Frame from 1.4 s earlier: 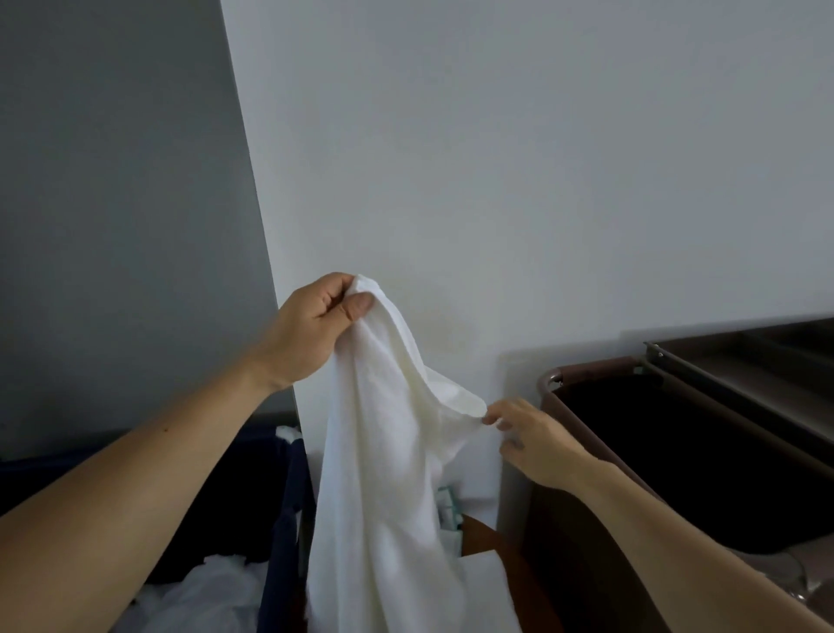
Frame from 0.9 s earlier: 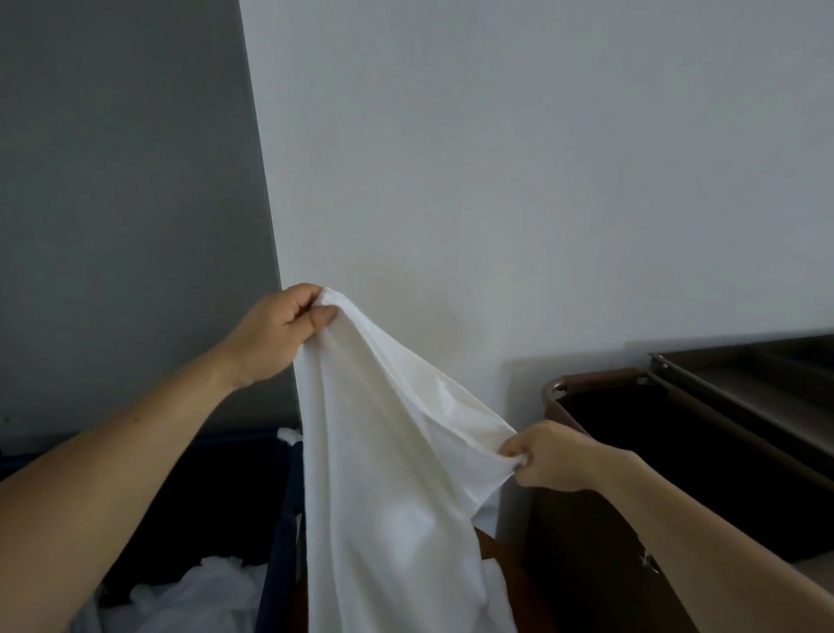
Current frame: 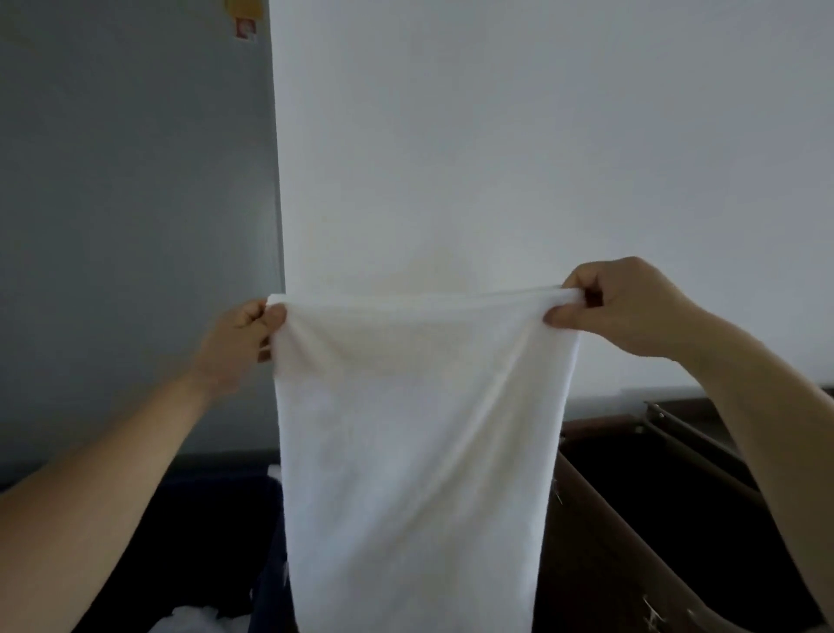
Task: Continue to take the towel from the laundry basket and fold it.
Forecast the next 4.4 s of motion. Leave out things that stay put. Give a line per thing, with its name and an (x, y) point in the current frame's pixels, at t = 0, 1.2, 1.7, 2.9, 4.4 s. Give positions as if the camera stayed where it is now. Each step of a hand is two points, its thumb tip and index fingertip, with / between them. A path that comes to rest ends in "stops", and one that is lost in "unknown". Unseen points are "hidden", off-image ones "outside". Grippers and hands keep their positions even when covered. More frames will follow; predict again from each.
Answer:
white towel: (420, 470) (434, 475) (433, 452) outside outside
left hand: (282, 303)/(296, 310) (271, 282)/(285, 303) (305, 257)/(314, 275) outside outside/(333, 632)
right hand: (543, 316)/(566, 314) (569, 289)/(575, 316) (552, 267)/(555, 286) outside outside

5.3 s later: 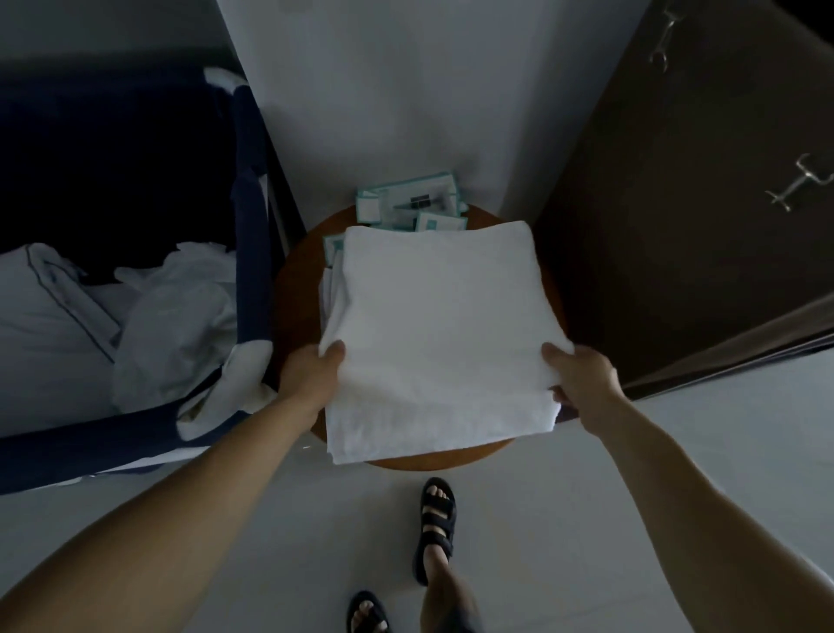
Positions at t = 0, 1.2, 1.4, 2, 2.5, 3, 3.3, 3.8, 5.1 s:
white towel: (176, 326) (176, 326) (176, 326) (176, 326) (176, 326) (176, 326) (176, 326) (137, 273) outside
left hand: (337, 337)/(339, 353) (354, 385)/(325, 379) (409, 374)/(385, 328) (399, 309)/(374, 267) (144, 251)/(96, 222) (129, 310)/(112, 297) (148, 334)/(137, 324) (128, 291)/(134, 272) unknown
right hand: (543, 344)/(550, 355) (530, 365)/(559, 360) (494, 365)/(515, 323) (462, 322)/(477, 281) (201, 230)/(204, 175) (196, 334)/(182, 280) (215, 331)/(206, 304) (124, 257)/(128, 250) unknown

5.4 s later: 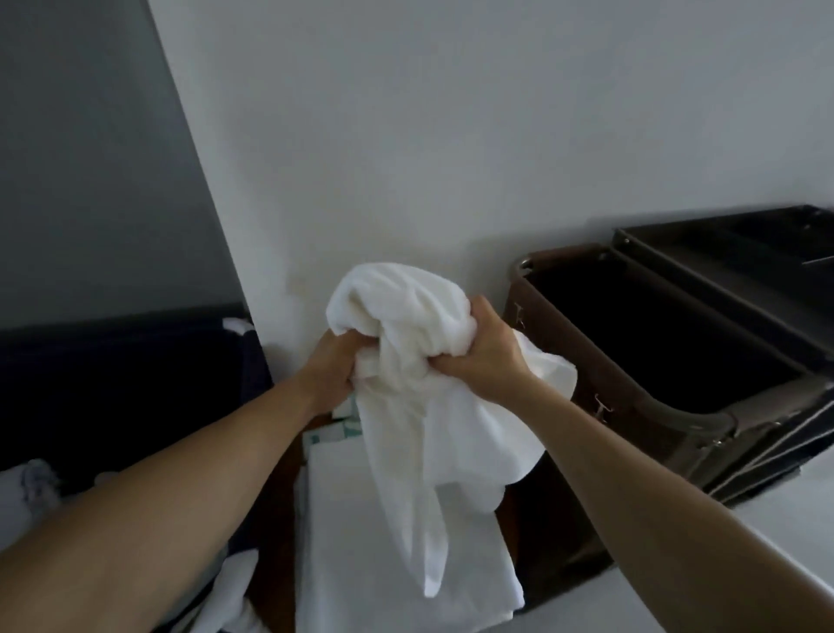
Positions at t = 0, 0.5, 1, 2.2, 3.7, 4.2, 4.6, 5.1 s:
white towel: (430, 398) (448, 462) (431, 457) (452, 430) (436, 477) (413, 492) (433, 484) (418, 500)
left hand: (385, 333)/(387, 325) (417, 430)/(418, 401) (396, 431)/(383, 394) (429, 408)/(417, 388) (409, 352)/(413, 364) (424, 434)/(412, 380) (425, 396)/(419, 367) (393, 475)/(384, 456)
right hand: (424, 365)/(455, 326) (424, 454)/(426, 392) (476, 414)/(481, 410) (482, 264)/(481, 267) (454, 402)/(451, 391) (438, 391)/(432, 393) (446, 341)/(435, 322) (449, 418)/(446, 410)

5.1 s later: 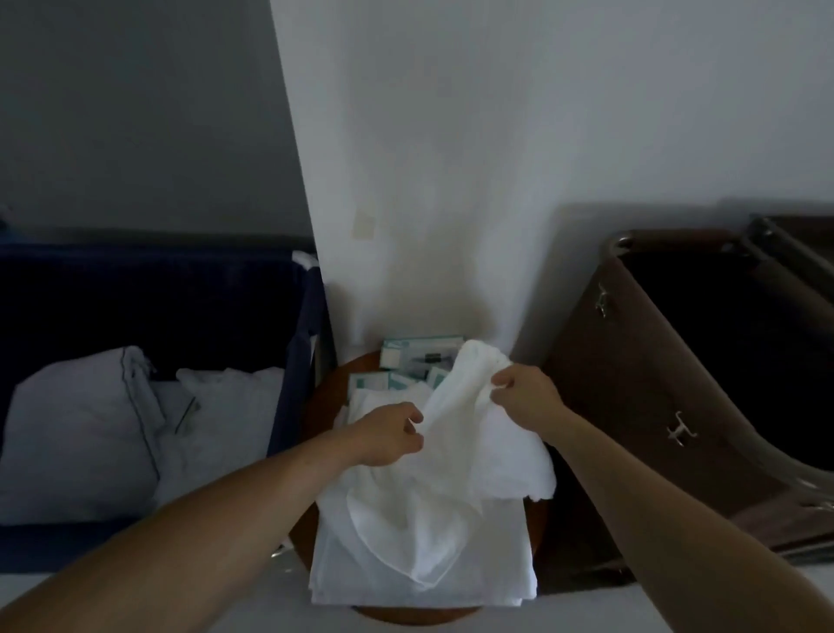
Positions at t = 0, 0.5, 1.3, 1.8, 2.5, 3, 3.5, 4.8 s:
white towel: (443, 470) (416, 451) (424, 422) (424, 403) (415, 400) (428, 400) (446, 398) (473, 434)
left hand: (423, 439)/(419, 417) (353, 520)/(348, 504) (397, 311)/(373, 319) (396, 273)/(396, 238) (398, 190)/(397, 209) (407, 281)/(393, 242) (458, 153)/(465, 178) (489, 348)/(507, 268)
right hand: (494, 395)/(493, 386) (386, 517)/(393, 487) (444, 356)/(459, 361) (463, 317)/(488, 334) (428, 351)/(449, 328) (480, 298)/(478, 306) (486, 335)/(492, 337) (518, 328)/(520, 322)

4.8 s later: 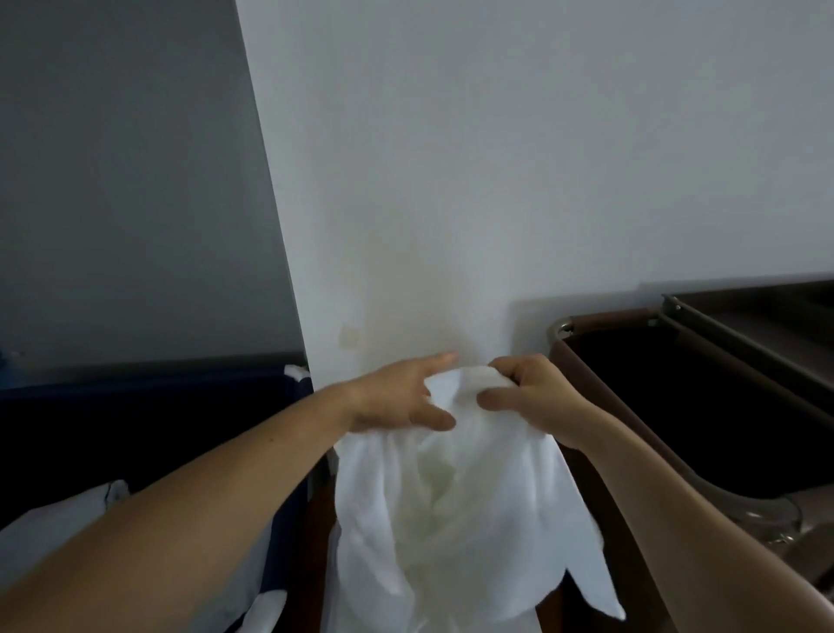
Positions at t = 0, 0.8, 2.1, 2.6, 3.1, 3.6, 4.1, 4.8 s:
white towel: (456, 502) (460, 511) (439, 523) (439, 528) (438, 518) (436, 524) (437, 531) (406, 396)
left hand: (458, 423)/(464, 359) (426, 380)/(411, 368) (420, 412)/(458, 395) (432, 431)/(461, 403) (421, 374)/(428, 381) (425, 385)/(434, 393) (444, 422)/(441, 406) (328, 132)/(338, 147)
right hand: (479, 404)/(481, 399) (497, 435)/(515, 446) (473, 423)/(459, 381) (452, 421)/(454, 404) (457, 391)/(454, 388) (428, 395)/(441, 375) (425, 405)/(440, 390) (411, 286)/(434, 272)

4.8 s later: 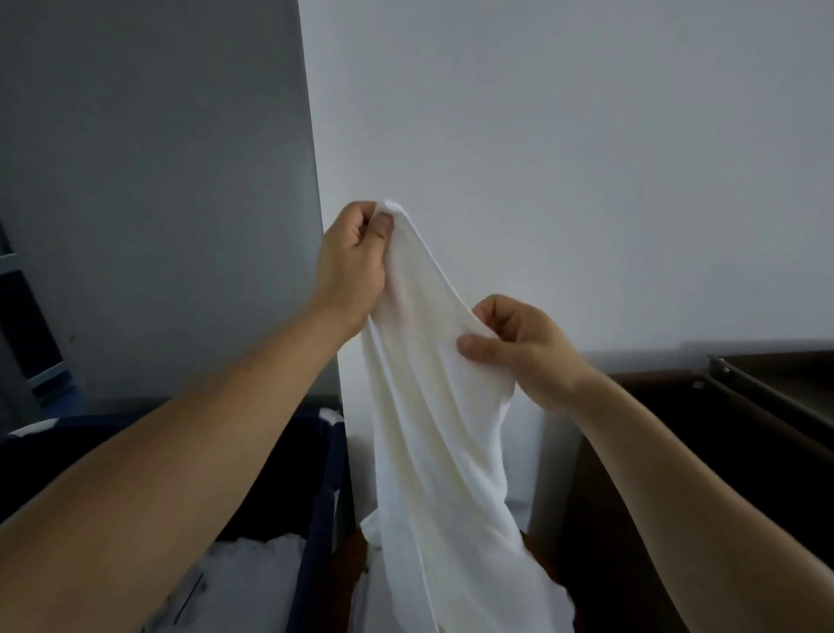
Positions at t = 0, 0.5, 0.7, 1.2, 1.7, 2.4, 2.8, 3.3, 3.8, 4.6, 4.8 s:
white towel: (443, 450) (451, 418) (435, 417) (454, 449) (453, 463) (438, 480) (460, 526) (462, 502) (448, 474) (411, 500) (422, 498)
left hand: (383, 210)/(391, 222) (374, 180)/(380, 196) (373, 173)/(381, 184) (380, 224)/(388, 228) (369, 241)/(377, 244) (328, 258)/(331, 271) (453, 388)/(448, 392) (461, 346)/(449, 368) (416, 260)/(404, 288) (386, 301)/(377, 327) (422, 308)/(405, 332)
right hand: (452, 347)/(473, 334) (502, 297)/(517, 329) (524, 358)/(519, 384) (556, 436)/(549, 445) (552, 440)/(557, 445) (552, 457)/(544, 459) (502, 411)/(502, 418) (512, 421)/(515, 416) (563, 445)/(563, 457) (579, 477)/(559, 482) (516, 462)/(506, 452)

